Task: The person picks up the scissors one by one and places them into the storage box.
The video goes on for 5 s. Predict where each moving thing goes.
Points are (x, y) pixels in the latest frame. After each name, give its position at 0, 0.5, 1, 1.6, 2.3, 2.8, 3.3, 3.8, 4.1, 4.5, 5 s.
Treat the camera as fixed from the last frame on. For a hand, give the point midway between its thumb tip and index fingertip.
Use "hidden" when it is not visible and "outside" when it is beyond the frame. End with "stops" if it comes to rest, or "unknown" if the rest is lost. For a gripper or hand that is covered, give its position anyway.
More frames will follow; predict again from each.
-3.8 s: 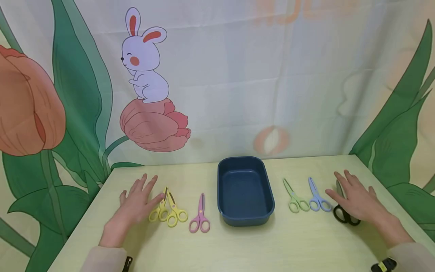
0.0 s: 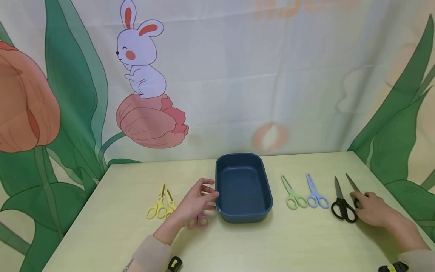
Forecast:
black-handled scissors: hidden hidden hidden (341, 179) (309, 174) (287, 175) (269, 173) (254, 178) (247, 179) (242, 180) (236, 185)

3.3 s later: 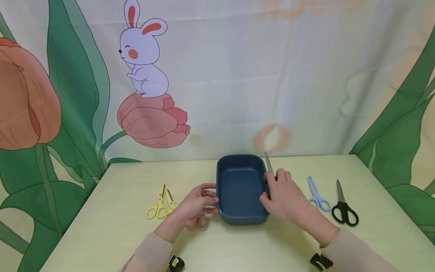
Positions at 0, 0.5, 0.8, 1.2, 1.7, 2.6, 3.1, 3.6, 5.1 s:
black-handled scissors: (271, 175) (255, 180) (249, 180) (244, 181) (237, 186) (233, 192) stops
right hand: (256, 181) (241, 184) (234, 184) (229, 184) (223, 187) (220, 192) (220, 192) (223, 188) (265, 171)

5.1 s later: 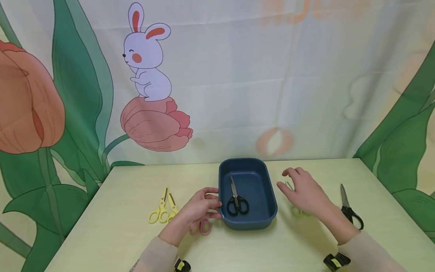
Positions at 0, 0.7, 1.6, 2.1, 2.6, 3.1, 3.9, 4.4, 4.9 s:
black-handled scissors: (347, 208) (347, 208) (344, 206) (343, 205) (344, 202) (344, 199) (323, 186) (307, 182) (290, 179)
right hand: (269, 175) (299, 183) unknown

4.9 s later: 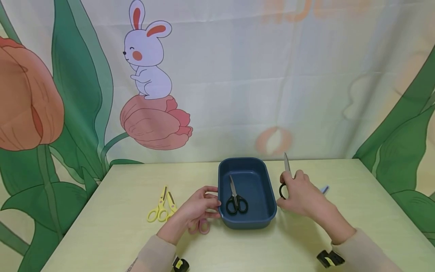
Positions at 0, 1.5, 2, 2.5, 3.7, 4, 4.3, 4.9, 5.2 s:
black-handled scissors: (290, 178) (253, 189) (253, 196) stops
right hand: (270, 186) (238, 193) (237, 195) (237, 197) (255, 176) (266, 175) (279, 182) (286, 192) (288, 195)

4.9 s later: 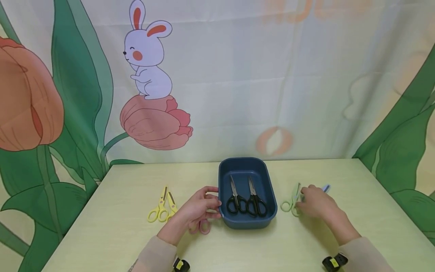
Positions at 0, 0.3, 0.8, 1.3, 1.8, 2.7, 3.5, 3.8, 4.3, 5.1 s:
light blue scissors: (317, 198) (318, 197) (319, 197) (320, 197) (321, 197) (323, 196) (326, 194) (326, 187) (320, 183) (298, 179)
right hand: (286, 192) (289, 195) (292, 192) (295, 186) (298, 189) (298, 189) (302, 191) (302, 187) (296, 184) (279, 181)

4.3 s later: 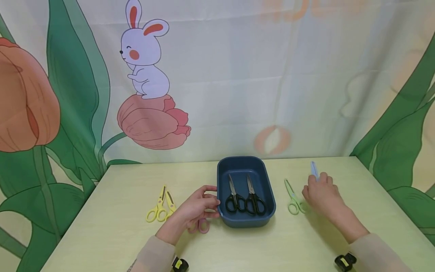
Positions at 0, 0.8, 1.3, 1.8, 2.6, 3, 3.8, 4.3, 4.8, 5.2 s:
light blue scissors: (318, 181) (296, 177) (281, 177) (262, 179) (254, 189) (252, 195) stops
right hand: (295, 182) (277, 179) (263, 179) (247, 182) (239, 189) (237, 192) (238, 187) (250, 178) (266, 174) (271, 184)

